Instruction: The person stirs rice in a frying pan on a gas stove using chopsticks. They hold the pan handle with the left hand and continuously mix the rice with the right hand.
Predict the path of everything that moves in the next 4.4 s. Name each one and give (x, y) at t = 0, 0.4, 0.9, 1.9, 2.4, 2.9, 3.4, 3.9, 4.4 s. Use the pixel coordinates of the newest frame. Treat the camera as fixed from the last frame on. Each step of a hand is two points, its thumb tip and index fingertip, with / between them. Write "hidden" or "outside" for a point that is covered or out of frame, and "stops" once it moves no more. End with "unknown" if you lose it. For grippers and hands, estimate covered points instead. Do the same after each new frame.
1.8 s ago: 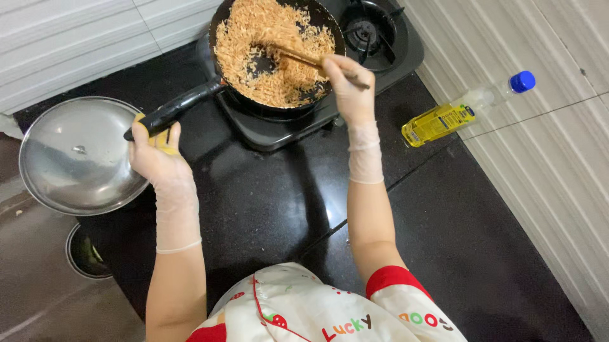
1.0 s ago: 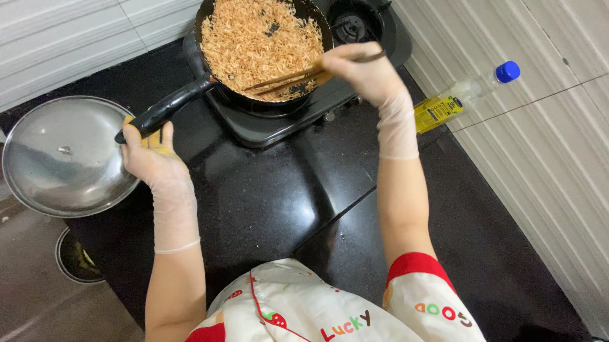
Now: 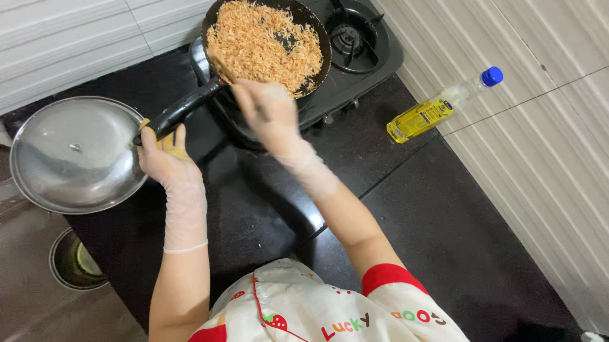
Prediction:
pair of wooden chopsticks: (238, 88) (303, 62) (290, 75) (295, 94) (286, 98) (306, 109) (309, 96) (320, 9) (327, 27)
right hand: (238, 87)/(241, 81) (304, 62)/(306, 54) (294, 81)/(296, 72) (299, 101)/(299, 90) (297, 113)/(294, 101) (331, 120)/(321, 112) (322, 94)/(318, 86) (329, 5)/(327, 2) (338, 18)/(334, 17)

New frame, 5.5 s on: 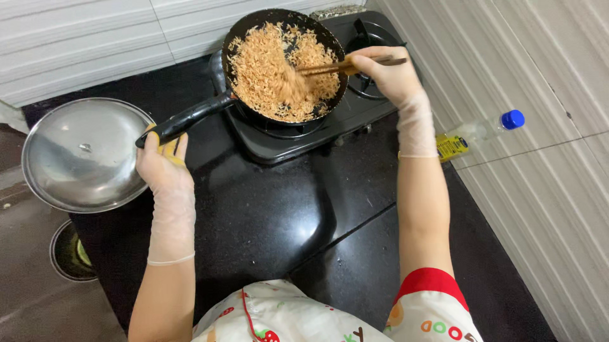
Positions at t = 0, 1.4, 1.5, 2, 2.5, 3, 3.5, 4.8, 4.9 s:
pair of wooden chopsticks: (346, 66) (325, 91) (333, 96) (350, 65) (319, 122) (355, 70) (335, 81) (335, 53) (338, 64)
right hand: (358, 60)/(353, 54) (333, 90)/(331, 81) (337, 96)/(334, 88) (353, 64)/(351, 57) (311, 116)/(310, 110) (356, 69)/(356, 61) (346, 71)/(339, 70) (344, 45)/(340, 43) (343, 56)/(339, 53)

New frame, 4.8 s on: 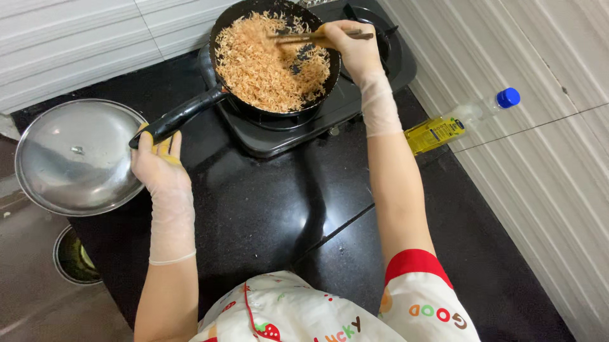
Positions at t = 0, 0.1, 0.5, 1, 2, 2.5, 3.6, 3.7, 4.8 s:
pair of wooden chopsticks: (320, 37) (323, 47) (312, 90) (350, 66) (327, 73) (270, 86) (332, 83) (315, 92) (284, 95)
right hand: (328, 28)/(324, 27) (328, 39)/(324, 36) (319, 84)/(315, 76) (350, 62)/(347, 56) (330, 69)/(328, 63) (263, 85)/(262, 73) (328, 84)/(331, 75) (314, 87)/(319, 77) (278, 103)/(280, 91)

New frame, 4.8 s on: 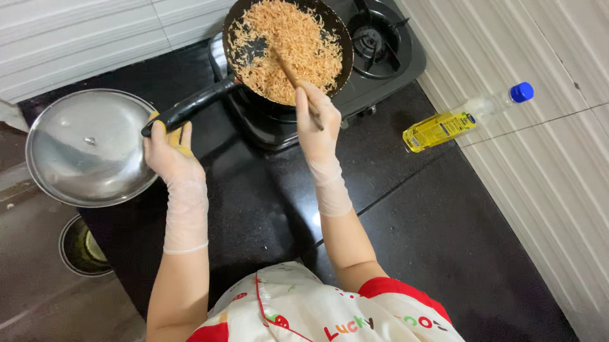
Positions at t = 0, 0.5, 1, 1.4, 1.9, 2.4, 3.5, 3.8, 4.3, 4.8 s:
pair of wooden chopsticks: (296, 86) (336, 82) (263, 91) (346, 56) (329, 48) (332, 47) (335, 14) (351, 57) (289, 92) (327, 68)
right hand: (289, 95)/(291, 83) (340, 86)/(340, 76) (269, 95)/(271, 82) (350, 54)/(347, 47) (332, 44)/(328, 37) (337, 46)/(334, 37) (341, 11)/(347, 8) (349, 43)/(352, 46) (286, 84)/(286, 82) (334, 63)/(329, 59)

